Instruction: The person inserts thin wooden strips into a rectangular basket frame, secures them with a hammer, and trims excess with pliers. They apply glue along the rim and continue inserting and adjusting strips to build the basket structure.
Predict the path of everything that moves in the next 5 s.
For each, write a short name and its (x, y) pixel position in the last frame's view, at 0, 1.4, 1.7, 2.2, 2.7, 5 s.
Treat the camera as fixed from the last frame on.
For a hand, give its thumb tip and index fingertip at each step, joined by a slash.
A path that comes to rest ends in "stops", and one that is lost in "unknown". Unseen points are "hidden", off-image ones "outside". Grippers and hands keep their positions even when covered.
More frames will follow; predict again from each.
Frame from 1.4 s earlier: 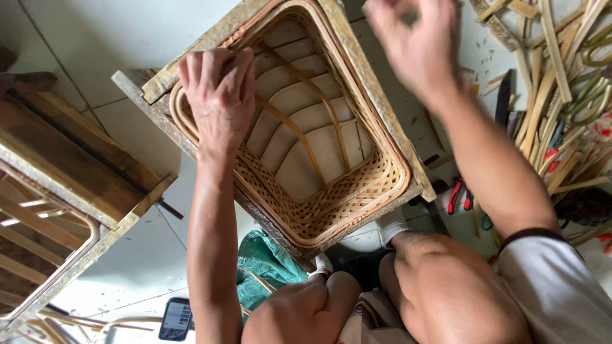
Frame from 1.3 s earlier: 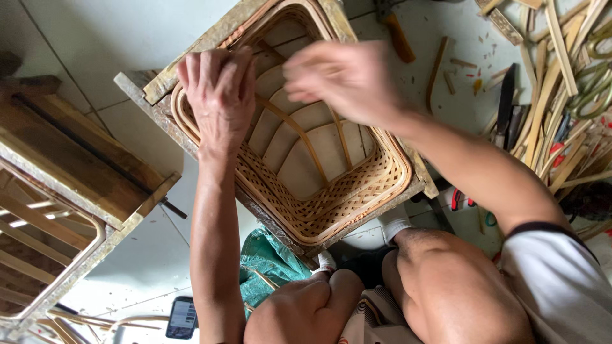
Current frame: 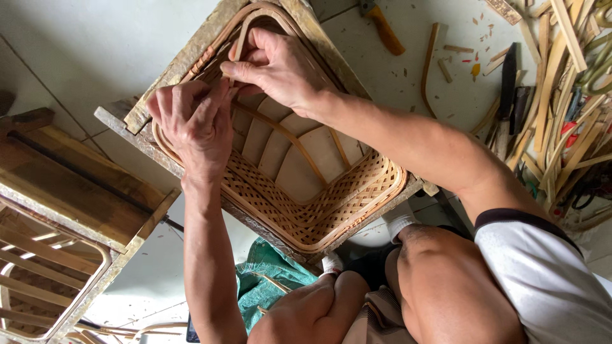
bent rattan rim strip: (320, 62) (340, 93) (344, 102) (355, 108) (365, 113) hidden
left hand: (229, 88)/(228, 79) (223, 95)/(224, 89) (222, 93)/(230, 93) unknown
right hand: (227, 72)/(235, 59) (405, 173)/(410, 170) (405, 175)/(409, 171) (375, 227)/(339, 210) (349, 262)/(318, 251) (370, 218)/(353, 192)

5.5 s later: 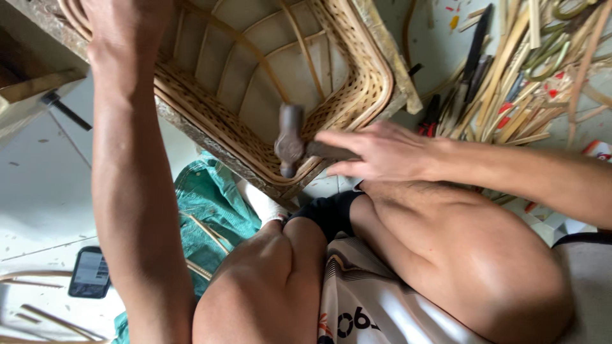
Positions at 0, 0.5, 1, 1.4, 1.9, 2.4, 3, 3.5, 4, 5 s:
dark hammer: (325, 150) (403, 153) (477, 104) outside (427, 3) hidden hidden hidden hidden hidden
bent rattan rim strip: hidden (332, 26) (298, 11) (310, 4) outside outside (340, 1) outside (319, 4) (290, 2)
right hand: (340, 173)/(325, 136) (378, 174)/(365, 149) (411, 132)/(411, 119) (406, 20)/outside (393, 38)/(397, 18) outside (194, 76)/(190, 67) outside unknown

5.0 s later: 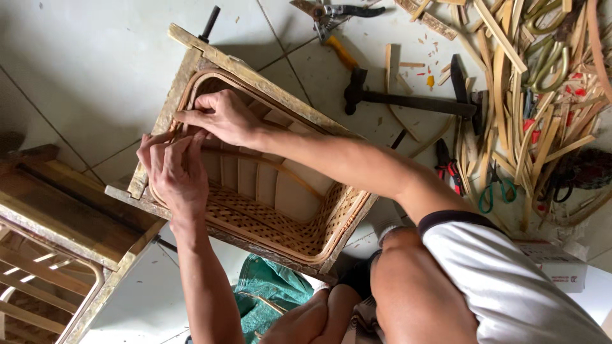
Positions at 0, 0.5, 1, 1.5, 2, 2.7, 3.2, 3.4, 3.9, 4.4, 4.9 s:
yellow-handled saw knife: (337, 48) (337, 48) (318, 29) (261, 149) (265, 147) outside (320, 30) (325, 44) stops
bent rattan rim strip: (292, 117) (306, 116) (310, 113) (301, 106) (297, 101) (315, 107) (314, 107) (288, 97) (290, 105) stops
left hand: (199, 137)/(190, 138) (199, 136)/(198, 125) (190, 135)/(186, 125) (193, 131)/(189, 124) (198, 130)/(192, 121) (208, 132)/(206, 109) (216, 124)/(210, 120) (210, 128)/(198, 128) (210, 141)/(202, 134) (209, 141)/(202, 136) (212, 136)/(202, 132)
right hand: (184, 121)/(200, 129) (336, 61)/outside (301, 42)/(298, 31) (268, 168)/(263, 156) (269, 163)/(263, 133) (313, 24)/outside (298, 43)/(301, 20) (219, 122)/(229, 124) (205, 125)/(219, 87) (203, 127)/(221, 116) (205, 124)/(215, 114)

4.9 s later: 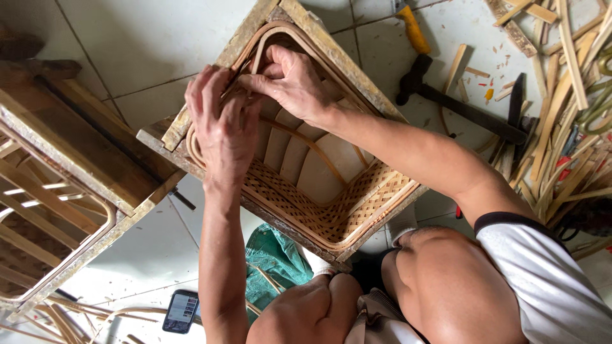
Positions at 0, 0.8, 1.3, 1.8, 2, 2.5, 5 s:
bent rattan rim strip: (344, 84) (354, 91) (353, 94) (360, 102) (362, 104) (373, 114) (387, 98)
left hand: (254, 96)/(245, 89) (256, 91)/(250, 84) (247, 93)/(239, 93) (235, 96)/(230, 98) (235, 97)/(230, 98) (226, 89)/(223, 93) (190, 80)/(194, 66)
right hand: (249, 81)/(259, 72) (262, 200)/(264, 190) (243, 200)/(241, 196) (241, 204)/(244, 200) (240, 202)/(240, 197) (244, 196)/(237, 191) unknown

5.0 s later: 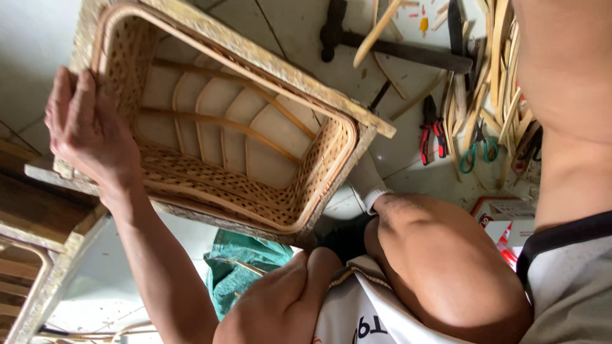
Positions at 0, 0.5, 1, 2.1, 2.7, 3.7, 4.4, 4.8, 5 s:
woven basket in wooden frame: (215, 124) (215, 124) (215, 124) (215, 124) (230, 127) (243, 154) (243, 154) (254, 158) (246, 166)
dark hammer: (397, 51) (397, 51) (397, 51) (397, 51) (397, 51) (399, 25) (270, 124) (148, 194) (141, 202)
arched wooden strip: hidden (268, 79) (271, 91) (302, 115) (197, 131) stops
bent rattan rim strip: (244, 67) (305, 110) (181, 168) stops
left hand: (90, 92)/(89, 76) (98, 78)/(87, 61) (107, 76)/(96, 55) (119, 87)/(90, 57) (116, 124)/(89, 143) (169, 208)/(159, 226) (185, 204)/(143, 209) (192, 200)/(145, 207) (190, 206)/(147, 209)

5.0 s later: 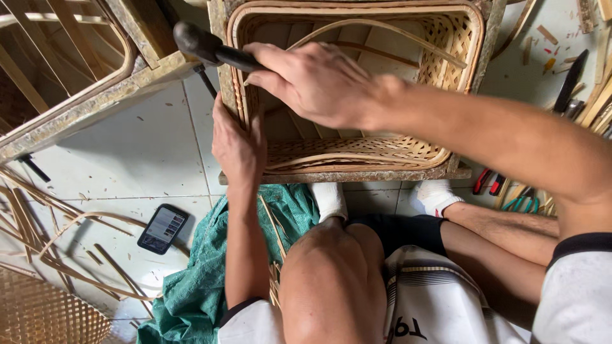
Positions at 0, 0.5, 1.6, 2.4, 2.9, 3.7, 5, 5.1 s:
woven basket in wooden frame: (349, 96) (349, 87) (302, 82) (307, 79) (317, 85) (308, 80) (320, 83) (324, 81)
dark hammer: (253, 63) (257, 141) (493, 116) (502, 114) (458, 124) (462, 137) stops
red and black pliers: (489, 183) (489, 183) (489, 183) (489, 183) (489, 183) (505, 160) (473, 63) (482, 63)
left hand: (257, 113)/(219, 91) (202, 148)/(214, 144) (343, 184)/(359, 145) (346, 173)/(355, 137) (377, 28)/outside (362, 20)/outside (406, 20)/outside (409, 20)/outside
right hand: (265, 81)/(256, 63) (265, 155)/(251, 121) (467, 133)/(474, 117) (472, 131)/(484, 115) (436, 130)/(444, 119) (456, 177)/(489, 161) (392, 88)/(375, 81) (396, 92)/(379, 84)

